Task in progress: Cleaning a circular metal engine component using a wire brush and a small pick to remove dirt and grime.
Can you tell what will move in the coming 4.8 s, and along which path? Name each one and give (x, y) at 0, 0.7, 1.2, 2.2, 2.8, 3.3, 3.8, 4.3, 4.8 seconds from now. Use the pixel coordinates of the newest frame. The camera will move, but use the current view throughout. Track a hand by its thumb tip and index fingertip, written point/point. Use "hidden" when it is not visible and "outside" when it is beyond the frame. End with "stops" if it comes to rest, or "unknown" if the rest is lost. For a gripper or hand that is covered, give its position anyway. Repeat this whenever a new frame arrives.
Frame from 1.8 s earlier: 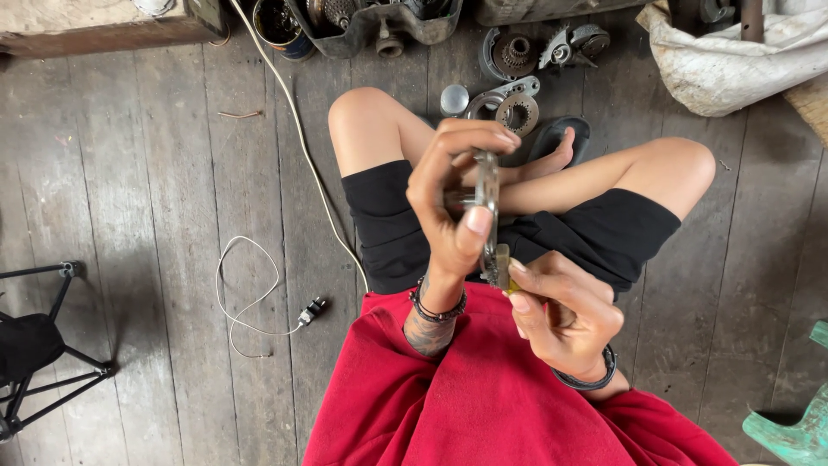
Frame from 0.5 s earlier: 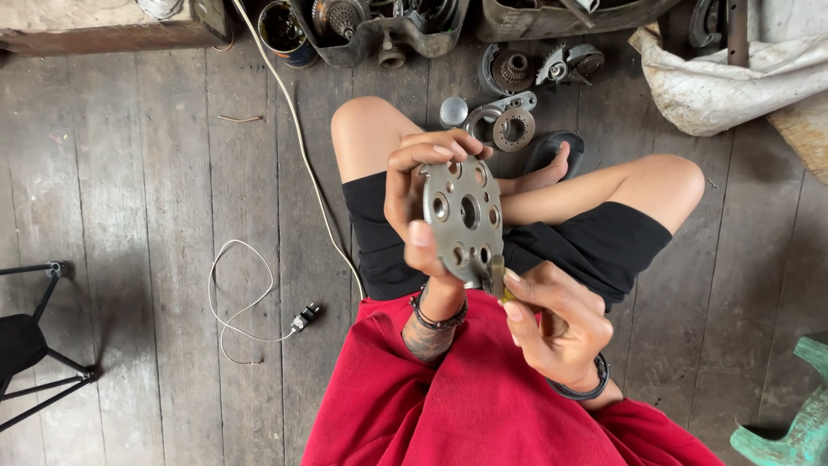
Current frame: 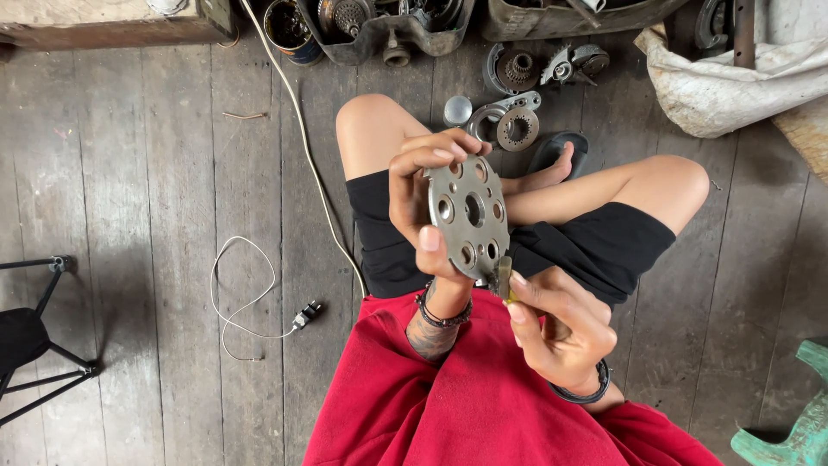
round perforated metal plate: (468, 216) (464, 220) (463, 218) (468, 214) (472, 217) (474, 220) (485, 224) (516, 247) (505, 246)
yellow-handled wire brush: (510, 290) (522, 274) (521, 275) (531, 266) (538, 277) (540, 273) (539, 284) stops
left hand: (436, 232)/(446, 165) (413, 229)/(432, 167) (399, 236)/(425, 167) (402, 181)/(426, 168) (405, 219)/(450, 201) (411, 230)/(453, 212) (428, 240)/(466, 219) (503, 239)/(513, 220) (480, 220)/(509, 206)
right hand: (510, 298)/(515, 280) (519, 283)/(536, 267) (520, 281)/(548, 274) (529, 268)/(547, 257) (532, 281)/(531, 276) (533, 278)/(531, 275) (533, 287)/(531, 281) (527, 289)/(533, 287) (530, 289)/(524, 285)

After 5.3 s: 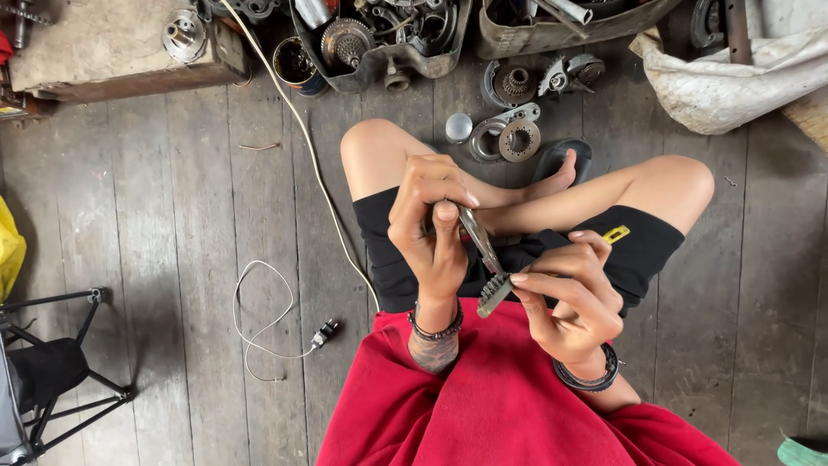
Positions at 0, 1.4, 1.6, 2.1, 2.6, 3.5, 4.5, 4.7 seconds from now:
round perforated metal plate: (476, 237) (473, 243) (474, 247) (474, 258) (473, 260) (466, 269) (489, 278) (486, 283)
yellow-handled wire brush: (517, 280) (508, 297) (519, 286) (499, 292) (492, 308) (493, 295) (526, 281) (526, 274)
left hand: (453, 207)/(482, 199) (444, 203)/(486, 211) (440, 200)/(487, 193) (449, 254)/(490, 222) (448, 269)/(474, 237) (444, 267)/(479, 215) (496, 231)/(488, 197) (493, 231)/(479, 204)
right hand: (515, 279)/(511, 279) (507, 299)/(503, 295) (514, 290)/(518, 269) (502, 293)/(490, 285) (499, 301)/(485, 297) (490, 299)/(499, 275) (515, 294)/(523, 273) (516, 288)/(525, 266)

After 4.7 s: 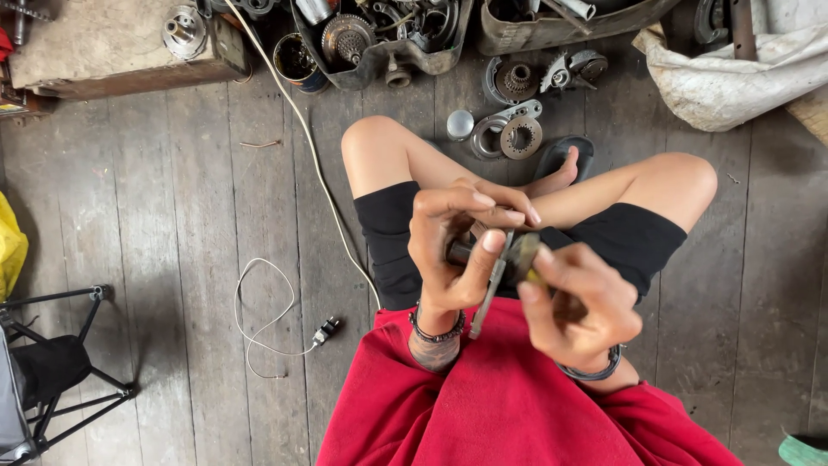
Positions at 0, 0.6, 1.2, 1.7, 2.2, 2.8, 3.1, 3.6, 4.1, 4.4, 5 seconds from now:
round perforated metal plate: (493, 280) (467, 246) (464, 238) (465, 245) (479, 265) (476, 283) (476, 284) (467, 283) (480, 274) (474, 269) (483, 273)
yellow-handled wire brush: (532, 273) (556, 229) (514, 232) (497, 247) (513, 257) (510, 286) (508, 293) (501, 283) (519, 265) (508, 267) (522, 261)
left hand: (500, 228)/(487, 200) (437, 193)/(441, 159) (455, 194)/(478, 192) (459, 208)/(471, 196) (472, 233)/(485, 193) (464, 243)/(476, 172) (482, 245)/(489, 184) (467, 249)/(483, 193) (471, 237)/(495, 186) (469, 229)/(489, 186) (480, 243)/(509, 211)
right hand: (522, 287)/(531, 265) (523, 236)/(548, 179) (525, 232)/(522, 193) (495, 245)/(482, 227) (512, 259)/(509, 239) (506, 291)/(502, 267) (508, 294)/(509, 274) (493, 287)/(500, 262) (513, 266)/(514, 246) (507, 271)/(505, 252) (518, 267)/(526, 247)

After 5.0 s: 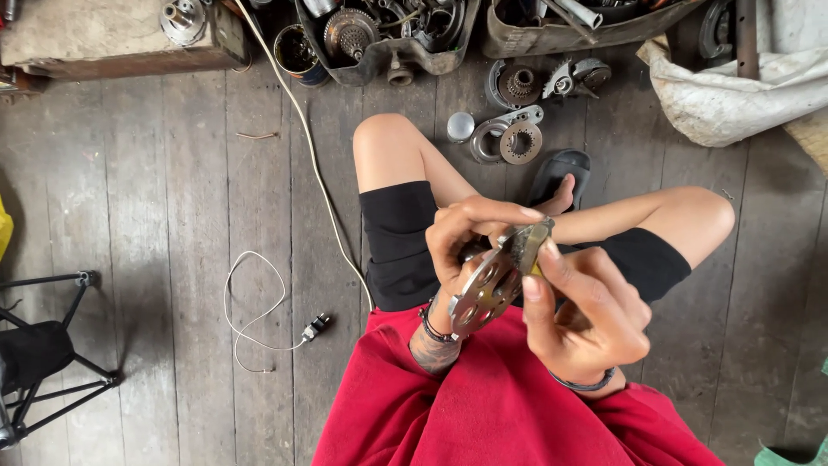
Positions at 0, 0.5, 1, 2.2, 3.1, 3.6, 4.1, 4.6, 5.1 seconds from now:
round perforated metal plate: (498, 277) (492, 273) (481, 266) (481, 264) (477, 261) (488, 256) (500, 263) (497, 250) (479, 240)
yellow-handled wire brush: (534, 267) (514, 281) (507, 284) (493, 290) (487, 303) (510, 271) (530, 262) (517, 267) (497, 278)
left hand: (498, 248)/(527, 216) (490, 244)/(492, 190) (473, 239)/(475, 191) (471, 230)/(465, 195) (472, 232)/(472, 209) (476, 230)/(478, 206) (493, 234)/(503, 207) (487, 216)/(496, 189) (447, 203)/(455, 182)
right hand: (529, 272)/(541, 253) (519, 285)/(528, 269) (508, 283)/(515, 268) (500, 290)/(505, 273) (488, 301)/(492, 287) (506, 278)/(513, 257) (515, 271)/(520, 252) (512, 273)/(513, 255) (495, 275)/(488, 259)

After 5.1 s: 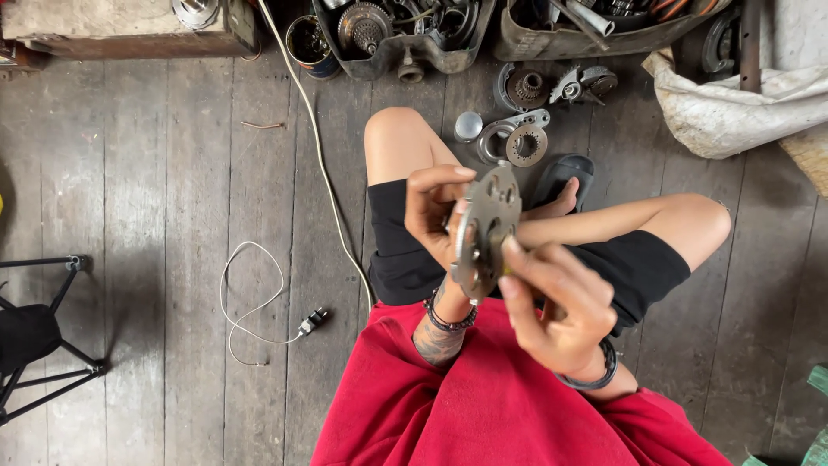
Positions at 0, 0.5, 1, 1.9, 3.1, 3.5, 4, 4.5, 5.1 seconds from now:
round perforated metal plate: (486, 233) (485, 239) (493, 239) (493, 236) (511, 248) (490, 241) (473, 243) (474, 243) (460, 247)
yellow-handled wire brush: (505, 271) (498, 286) (500, 294) (498, 290) (527, 276) (495, 280) (536, 241) (530, 252) (512, 260)
left hand: (456, 196)/(463, 175) (466, 201)/(453, 178) (480, 204)/(458, 181) (494, 203)/(510, 176) (511, 203)/(534, 191) (476, 218)/(507, 191) (479, 216)/(492, 192) (477, 198)/(500, 200) (475, 220)/(466, 193)
right hand: (503, 267)/(496, 251) (500, 292)/(502, 267) (502, 298)/(507, 277) (502, 297)/(505, 279) (524, 280)/(520, 260) (501, 281)/(495, 263) (527, 238)/(537, 221) (522, 240)/(525, 237) (504, 258)/(506, 249)

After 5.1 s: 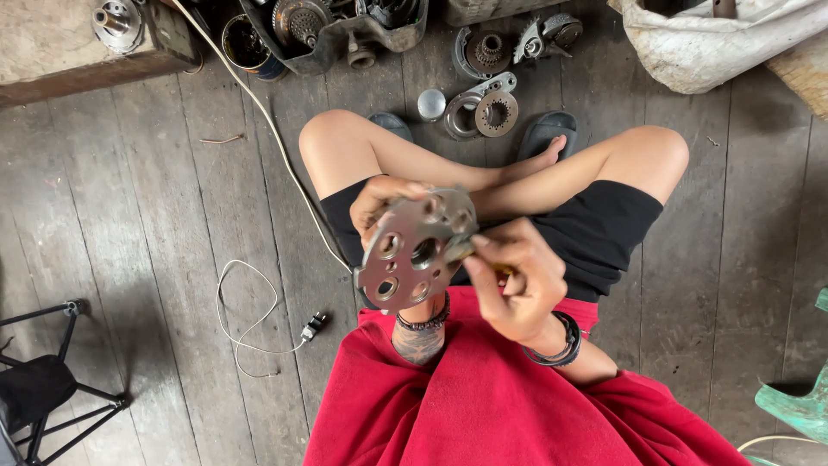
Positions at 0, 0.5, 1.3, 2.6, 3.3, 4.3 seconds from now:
round perforated metal plate: (418, 250) (412, 241) (461, 268) (457, 255) stops
yellow-handled wire brush: (475, 255) (473, 265) (515, 234) (501, 243) (515, 218) (515, 229)
left hand: (428, 221)/(417, 192) (418, 230)/(406, 191) (455, 234)/(492, 230) (460, 220)/(503, 210) (458, 226)/(498, 215) (461, 228)/(496, 218)
right hand: (465, 255)/(467, 244) (468, 264)/(469, 251) (506, 236)/(510, 233) (505, 241)/(511, 241) (508, 232)/(514, 231) (507, 236)/(512, 235)

